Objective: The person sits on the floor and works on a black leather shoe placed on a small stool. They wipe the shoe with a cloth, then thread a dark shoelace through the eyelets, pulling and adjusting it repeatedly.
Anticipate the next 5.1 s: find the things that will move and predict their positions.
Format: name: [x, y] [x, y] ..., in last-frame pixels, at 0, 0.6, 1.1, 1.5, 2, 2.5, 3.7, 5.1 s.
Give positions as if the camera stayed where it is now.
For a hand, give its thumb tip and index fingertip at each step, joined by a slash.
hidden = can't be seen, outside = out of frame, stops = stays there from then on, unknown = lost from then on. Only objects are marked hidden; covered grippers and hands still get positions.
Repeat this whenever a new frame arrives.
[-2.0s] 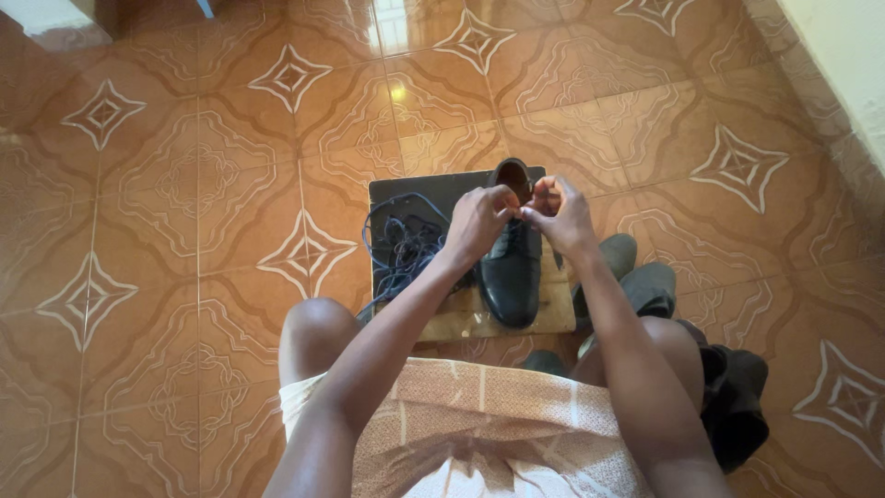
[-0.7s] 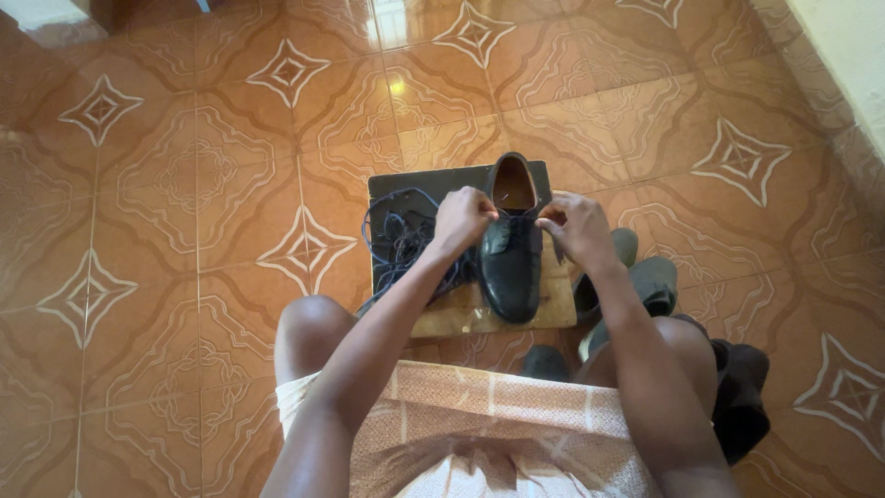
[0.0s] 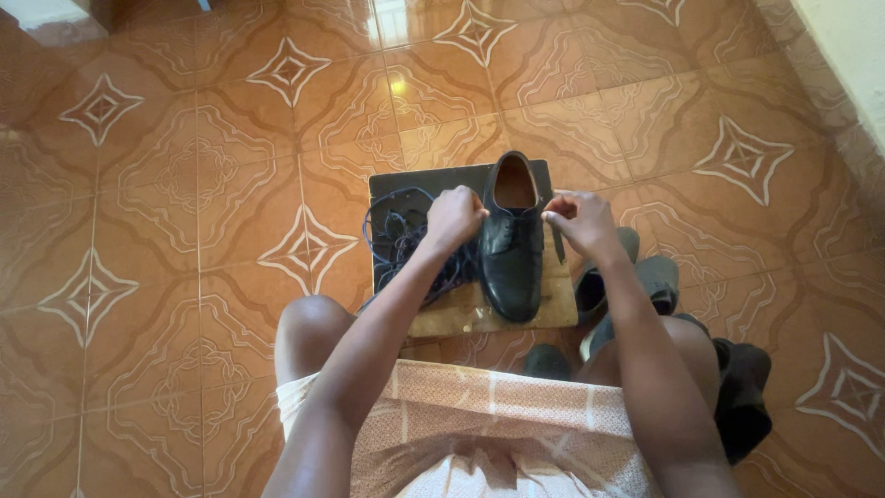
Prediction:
left hand: [487, 213]/[479, 212] [493, 185]/[485, 203] [515, 197]/[507, 205] [525, 207]/[528, 196] [525, 208]/[528, 179] [519, 197]/[521, 178] [514, 210]/[514, 205] [500, 213]/[499, 210]
right hand: [544, 215]/[547, 212] [535, 201]/[534, 203] [518, 205]/[522, 205] [521, 214]/[520, 210] [518, 206]/[522, 203] [517, 215]/[515, 207] [516, 212]/[528, 196] [528, 227]/[543, 219]

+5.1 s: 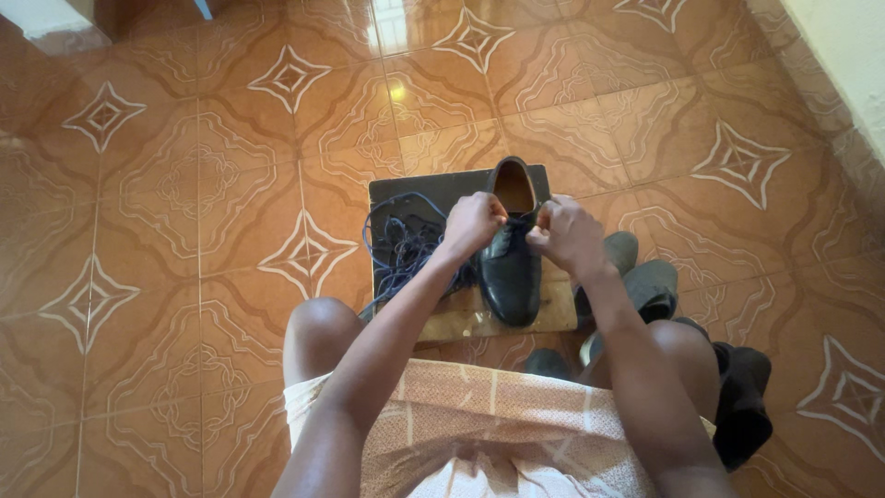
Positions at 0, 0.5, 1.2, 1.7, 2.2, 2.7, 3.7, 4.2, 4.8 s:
black leather shoe: [510, 245] [510, 245] [510, 245] [510, 245] [510, 249] [527, 244] [527, 217] [520, 220] [524, 238]
dark shoelace: [517, 221] [516, 219] [516, 222] [516, 222] [517, 225] [521, 220] [530, 207] [524, 216] [483, 226]
left hand: [502, 219]/[501, 216] [503, 214]/[498, 212] [503, 215]/[492, 212] [490, 211]/[490, 211] [502, 243]/[518, 206] [521, 231]/[514, 201] [530, 223]/[530, 208] [538, 235]/[529, 220] [662, 296]/[652, 287]
right hand: [530, 232]/[545, 225] [528, 218]/[534, 210] [537, 224]/[539, 217] [542, 229]/[541, 220] [539, 234]/[519, 199] [554, 195]/[556, 173] [533, 234]/[541, 191] [535, 238]/[532, 202] [741, 275]/[743, 266]

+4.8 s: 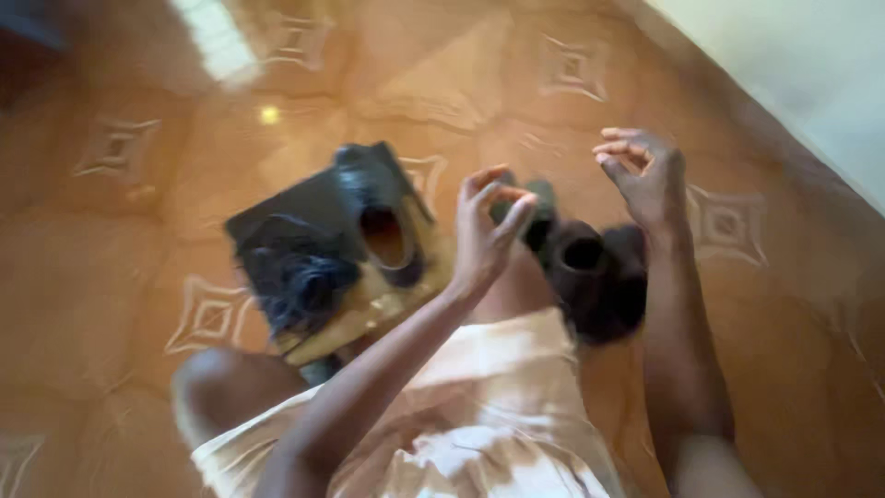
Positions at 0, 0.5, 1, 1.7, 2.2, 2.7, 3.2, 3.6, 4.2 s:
black leather shoe: [378, 214] [378, 214] [378, 214] [378, 214] [378, 214] [378, 214] [378, 214] [421, 176] [413, 136]
dark shoelace: [369, 194] [369, 194] hidden hidden hidden hidden hidden hidden [407, 141]
white cloth: hidden hidden [590, 368] [641, 344] [745, 306] [705, 195] [499, 107] [428, 141] [451, 93]
left hand: [530, 202]/[522, 197] [660, 335]/[649, 327] [656, 359]/[640, 355] [643, 347]/[641, 335] [745, 280]/[758, 279] [628, 142]/[655, 123] [443, 144]/[442, 138] [392, 176]/[425, 154] [374, 145]/[408, 121]
right hand: [602, 159]/[602, 150] [592, 349]/[591, 339] [601, 351]/[609, 346] [659, 345]/[657, 340] [772, 322]/[788, 305] [816, 236]/[786, 206] [509, 108]/[501, 77] [435, 154]/[426, 145] [449, 95]/[457, 70]

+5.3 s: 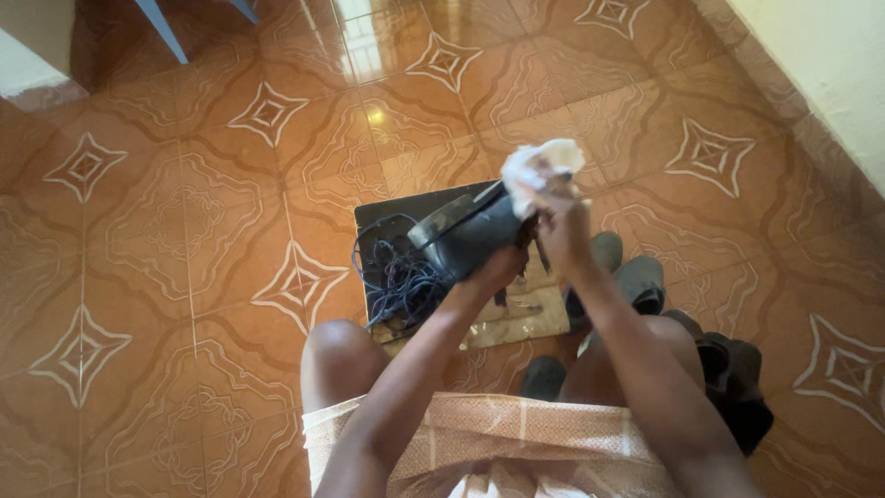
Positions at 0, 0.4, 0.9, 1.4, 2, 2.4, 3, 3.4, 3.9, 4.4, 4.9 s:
black leather shoe: [477, 228] [519, 188] [454, 159] [444, 166] [496, 189] [491, 200] [456, 164] [467, 180] [385, 168] [251, 284] [287, 316]
dark shoelace: hidden hidden [415, 168] [407, 172] hidden hidden [443, 164] [471, 183] [374, 160] [241, 279] [271, 316]
white cloth: [539, 169] [608, 169] [525, 255] [501, 276] [551, 224] [547, 191] [528, 272] [539, 269] stops
left hand: [529, 233]/[526, 214] [511, 199]/[516, 196] [419, 172]/[444, 154] [419, 170]/[451, 162] [513, 218]/[511, 191] [521, 229]/[528, 211] [440, 167]/[453, 152] [447, 180]/[485, 168] [400, 164]/[430, 188] [276, 308]/[220, 318] [292, 334]/[270, 334]
right hand: [538, 202]/[516, 180] [605, 170]/[606, 140] [538, 224]/[527, 219] [518, 214]/[498, 217] [569, 199]/[576, 185] [550, 217]/[541, 180] [514, 253]/[511, 238] [499, 223]/[503, 194] [423, 205]/[422, 182] [271, 271]/[252, 261] [306, 307]/[298, 291]

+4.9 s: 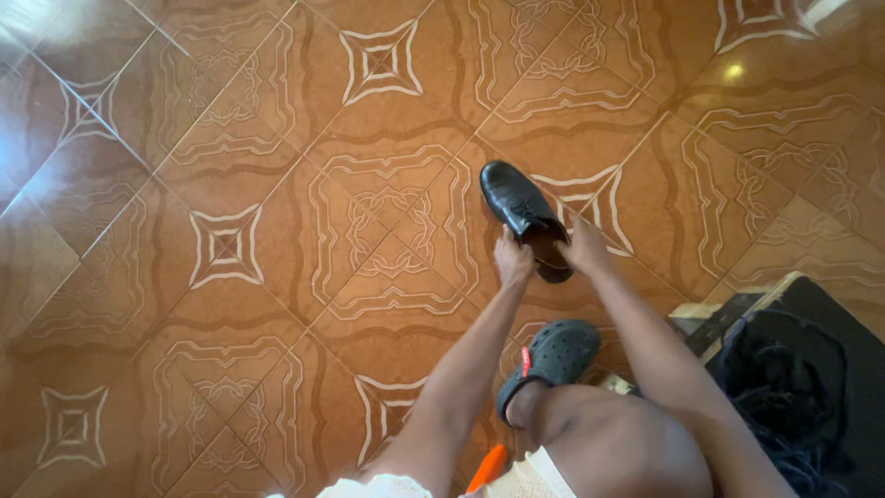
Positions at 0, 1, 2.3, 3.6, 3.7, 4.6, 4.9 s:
left hand: [523, 245]/[503, 221] [548, 257]/[521, 229] outside outside outside outside outside
right hand: [559, 241]/[565, 217] [564, 233]/[562, 216] outside outside outside outside outside

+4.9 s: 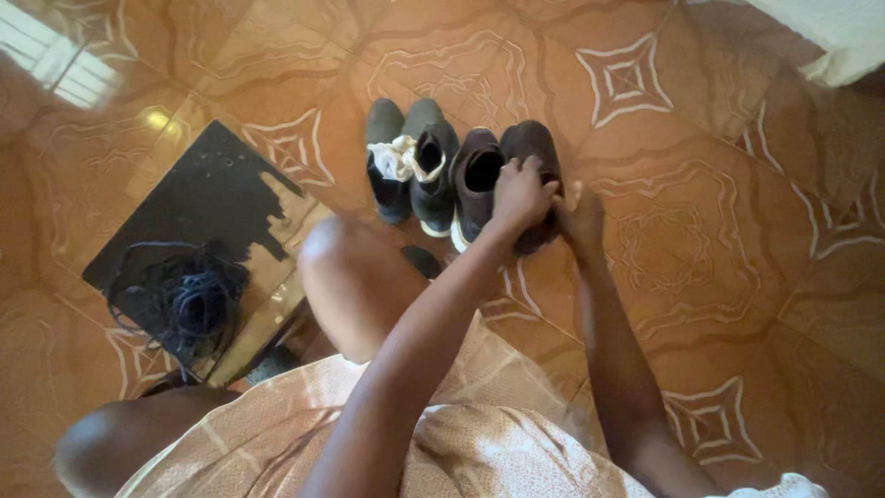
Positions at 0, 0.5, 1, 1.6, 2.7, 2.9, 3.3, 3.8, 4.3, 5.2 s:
brown ankle boot: [477, 180] [480, 183] [483, 179] [477, 165] [434, 143] [459, 120] [436, 144] [430, 147] [430, 147] hidden
brown ankle boot: [532, 173] [534, 183] [536, 182] [533, 165] [479, 175] [494, 171] [485, 185] [465, 187] [465, 187] hidden
black leather shoe: hidden hidden hidden hidden [557, 195] [557, 195] [557, 195] [554, 189] [590, 203] outside
left hand: [554, 185]/[534, 159] [528, 211]/[525, 183] [528, 207]/[512, 170] [495, 177]/[496, 177] [449, 166]/[449, 160] [469, 168]/[465, 156] [464, 171]/[440, 132] [515, 177]/[516, 133] [556, 264]/[566, 218] [375, 49]/outside
right hand: [551, 196]/[560, 188] [550, 225]/[555, 218] [561, 213]/[561, 201] [557, 193]/[560, 176] [497, 196]/[501, 179] [501, 196]/[505, 183] [505, 188]/[505, 180] [548, 226]/[557, 235] [601, 243]/[613, 243] [450, 65]/[447, 30]

